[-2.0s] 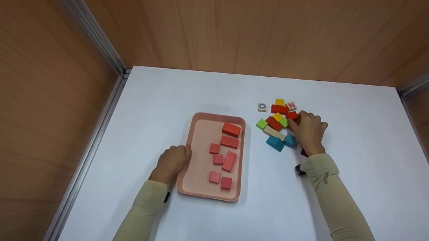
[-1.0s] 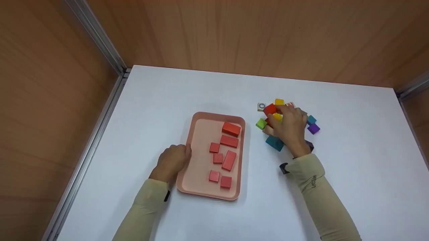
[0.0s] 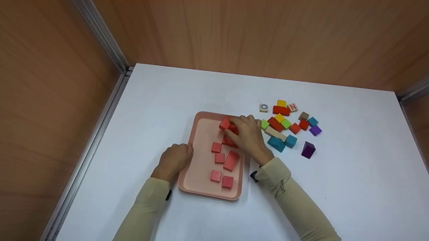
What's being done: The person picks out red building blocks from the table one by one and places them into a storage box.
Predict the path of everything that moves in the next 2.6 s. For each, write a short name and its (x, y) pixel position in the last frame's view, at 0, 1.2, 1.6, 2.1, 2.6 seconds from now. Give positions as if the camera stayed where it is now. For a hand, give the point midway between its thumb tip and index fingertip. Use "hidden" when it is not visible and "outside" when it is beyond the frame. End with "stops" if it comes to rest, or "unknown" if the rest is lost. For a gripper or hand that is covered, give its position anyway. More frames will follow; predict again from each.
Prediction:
red cube block: (225, 125) (216, 136) stops
right hand: (223, 125) (216, 135) (228, 127) (256, 123) (273, 123)

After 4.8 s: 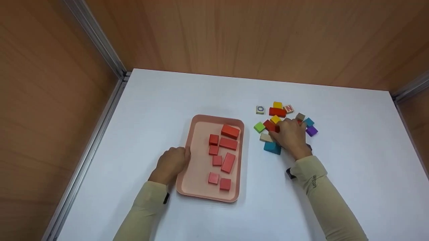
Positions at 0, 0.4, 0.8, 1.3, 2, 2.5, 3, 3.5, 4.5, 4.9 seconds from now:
long dark red block: (271, 126) (271, 125) (267, 125) (254, 133) (233, 143) (218, 153) (206, 164) (200, 168) stops
right hand: (270, 129) (270, 128) (265, 128) (252, 135) (232, 146) (217, 156) (206, 166) (200, 170) (217, 147) (248, 131)

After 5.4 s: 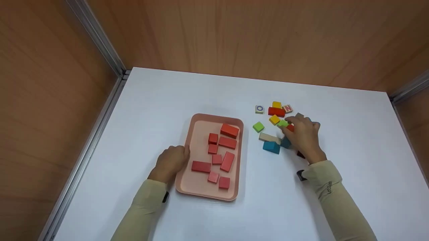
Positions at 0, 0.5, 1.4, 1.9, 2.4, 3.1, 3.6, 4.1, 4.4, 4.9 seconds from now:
red square block: (290, 128) (290, 128) (291, 125) (276, 126) (246, 127) (214, 141) (204, 151) (203, 157) stops
right hand: (280, 124) (288, 125) (286, 126) (272, 126) (241, 128) (210, 142) (199, 153) (199, 158) (199, 160) (207, 147)

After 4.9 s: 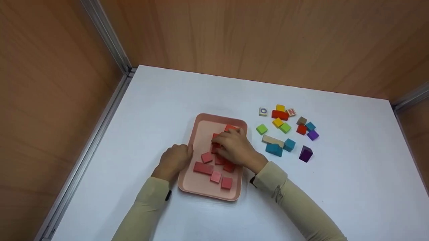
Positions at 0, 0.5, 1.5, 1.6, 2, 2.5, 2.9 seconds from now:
red square block: (302, 130) (302, 130) (302, 130) (302, 129) (302, 128) (293, 125) (268, 129)
right hand: (211, 147) (249, 128) (295, 127) (296, 127) (296, 127) (287, 125) (265, 129)

